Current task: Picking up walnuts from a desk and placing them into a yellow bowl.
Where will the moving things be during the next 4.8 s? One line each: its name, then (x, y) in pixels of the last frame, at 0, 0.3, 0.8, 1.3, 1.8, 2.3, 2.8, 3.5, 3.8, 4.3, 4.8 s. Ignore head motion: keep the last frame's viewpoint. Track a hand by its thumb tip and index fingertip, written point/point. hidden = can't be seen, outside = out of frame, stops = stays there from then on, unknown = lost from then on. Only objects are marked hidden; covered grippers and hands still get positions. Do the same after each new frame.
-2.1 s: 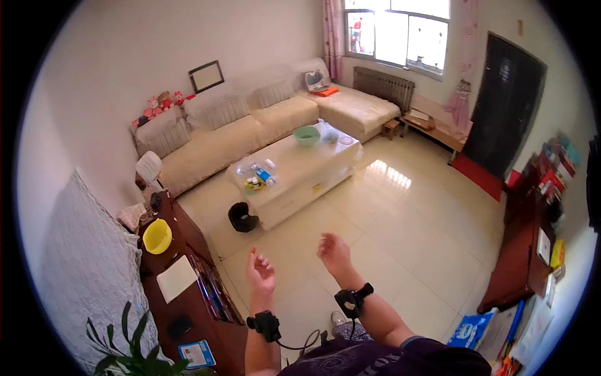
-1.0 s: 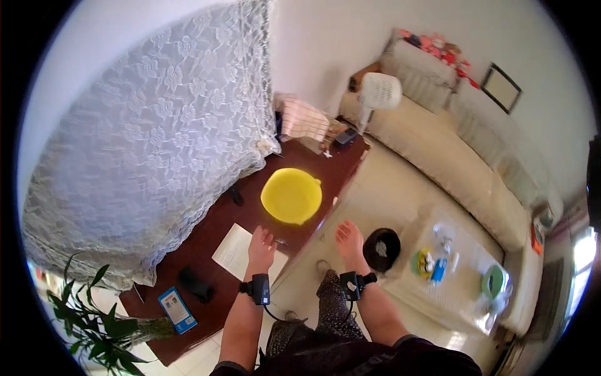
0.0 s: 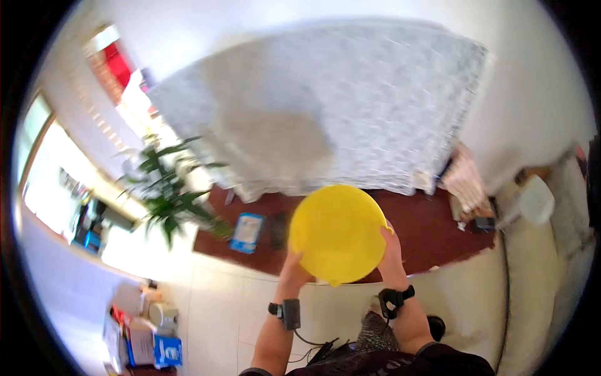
yellow plastic bowl: (337, 234) (223, 294) (152, 274) (130, 222) (144, 173) (153, 134) (167, 111) (158, 110) (152, 111) (140, 117) (138, 115)
left hand: (301, 248)/(306, 230) (197, 314)/(203, 294) (138, 289)/(143, 279) (118, 236)/(123, 229) (131, 179)/(133, 175) (140, 137)/(142, 135) (152, 111)/(154, 110) (146, 111)/(150, 109) (143, 110)/(146, 109) (132, 115)/(135, 115) (130, 112)/(133, 112)
right hand: (380, 226)/(374, 212) (261, 274)/(253, 270) (166, 254)/(163, 253) (136, 207)/(136, 207) (148, 163)/(150, 163) (157, 122)/(158, 123) (168, 100)/(168, 101) (161, 97)/(161, 98) (155, 98)/(155, 99) (144, 105)/(144, 106) (141, 104)/(142, 105)

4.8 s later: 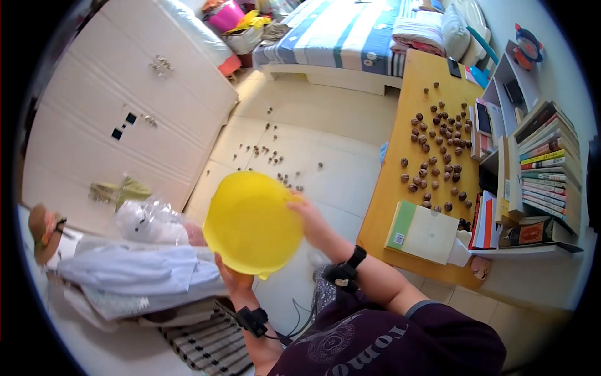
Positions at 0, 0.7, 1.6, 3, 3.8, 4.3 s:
yellow plastic bowl: (254, 223) (320, 117) (402, 69) (422, 72) stops
left hand: (214, 250)/(228, 231) (287, 108)/(305, 109) (387, 52)/(396, 61) (395, 61)/(399, 69) (391, 132)/(392, 138) (406, 131)/(409, 135)
right hand: (286, 202)/(282, 191) (353, 128)/(350, 123) (419, 85)/(420, 86) (402, 101)/(407, 104) (359, 186)/(358, 192) (391, 180)/(391, 187)

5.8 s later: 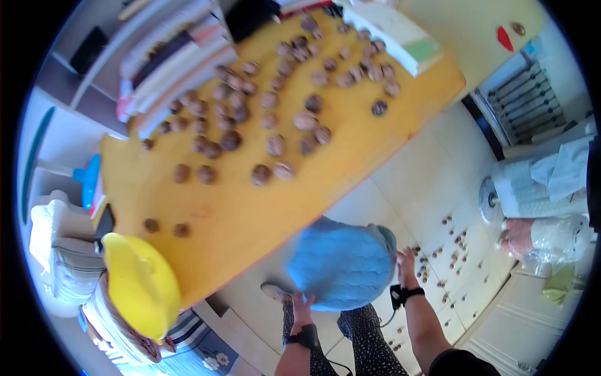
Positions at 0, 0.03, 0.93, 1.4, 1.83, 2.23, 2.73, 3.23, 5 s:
right hand: (404, 254)/(408, 247) (420, 252)/(426, 247) (60, 266)/(55, 244) unknown

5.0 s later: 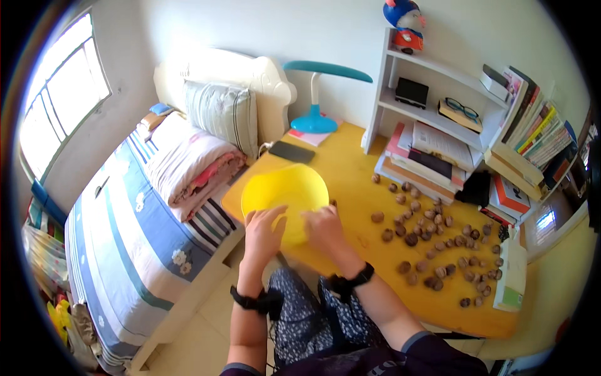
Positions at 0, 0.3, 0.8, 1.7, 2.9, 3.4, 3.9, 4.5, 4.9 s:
left hand: (280, 218)/(282, 209) (262, 217)/(266, 209) (250, 152)/(260, 150) (229, 124)/(242, 124) unknown
right hand: (306, 220)/(303, 213) (323, 219)/(320, 216) (344, 175)/(339, 173) unknown

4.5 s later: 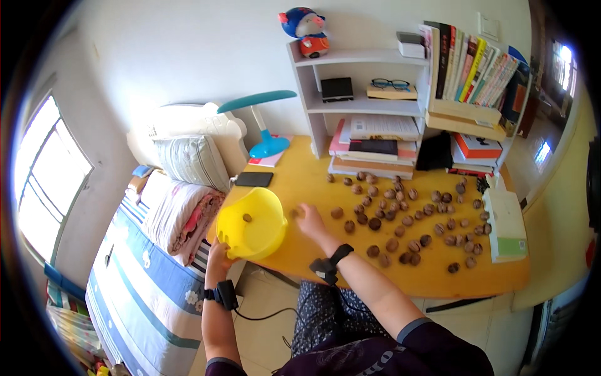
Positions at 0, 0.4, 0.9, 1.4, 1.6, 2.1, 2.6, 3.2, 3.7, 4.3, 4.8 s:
yellow plastic bowl: (252, 224) (257, 218) (290, 216) (299, 209) (301, 211) (301, 211) (314, 217) (310, 219) (310, 219) (310, 219) (292, 202)
brown walnut: (295, 213) hidden hidden hidden hidden (332, 242) stops
brown walnut: (373, 251) (373, 251) (373, 251) (373, 251) (373, 251) (373, 251) (374, 249) (373, 244) hidden hidden (279, 197)
left hand: (230, 243)/(228, 225) (233, 240)/(231, 220) (262, 234)/(260, 216) (290, 228)/(291, 218) (289, 224)/(290, 223) (301, 228)/(301, 227) (338, 249)/(340, 237) (375, 260)/(378, 236) (315, 239)/(318, 232) (317, 246)/(318, 241) (296, 243)/(294, 239)
right hand: (300, 215)/(299, 202) (303, 227)/(300, 223) (347, 242)/(344, 237) (294, 225)/(291, 212) (293, 226)/(293, 219) (316, 234)/(312, 225) (377, 254)/(375, 242) (381, 250)/(379, 237) (323, 235)/(324, 231) (329, 238)/(328, 232) (315, 232)/(312, 230)

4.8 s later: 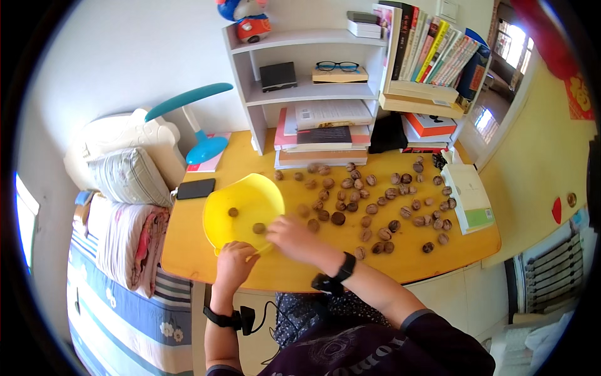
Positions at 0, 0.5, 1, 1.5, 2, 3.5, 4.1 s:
yellow plastic bowl: (244, 213) (240, 190) (236, 191) stops
brown walnut: (313, 226) (311, 226) (309, 227) (241, 182) hidden hidden hidden
brown walnut: (303, 211) (303, 211) (303, 211) (303, 211) (303, 211) (257, 169) hidden
left hand: (257, 256)/(254, 253) (256, 223)/(255, 212) (313, 230)/(308, 217) (245, 190)/(240, 180) (254, 210)/(241, 202) (255, 176)/(251, 161) (253, 201)/(255, 193)
right hand: (275, 241)/(271, 238) (287, 199)/(282, 191) (315, 228)/(311, 217) (243, 186)/(240, 180) (242, 199)/(242, 197) (258, 176)/(256, 168) (250, 200)/(247, 197)

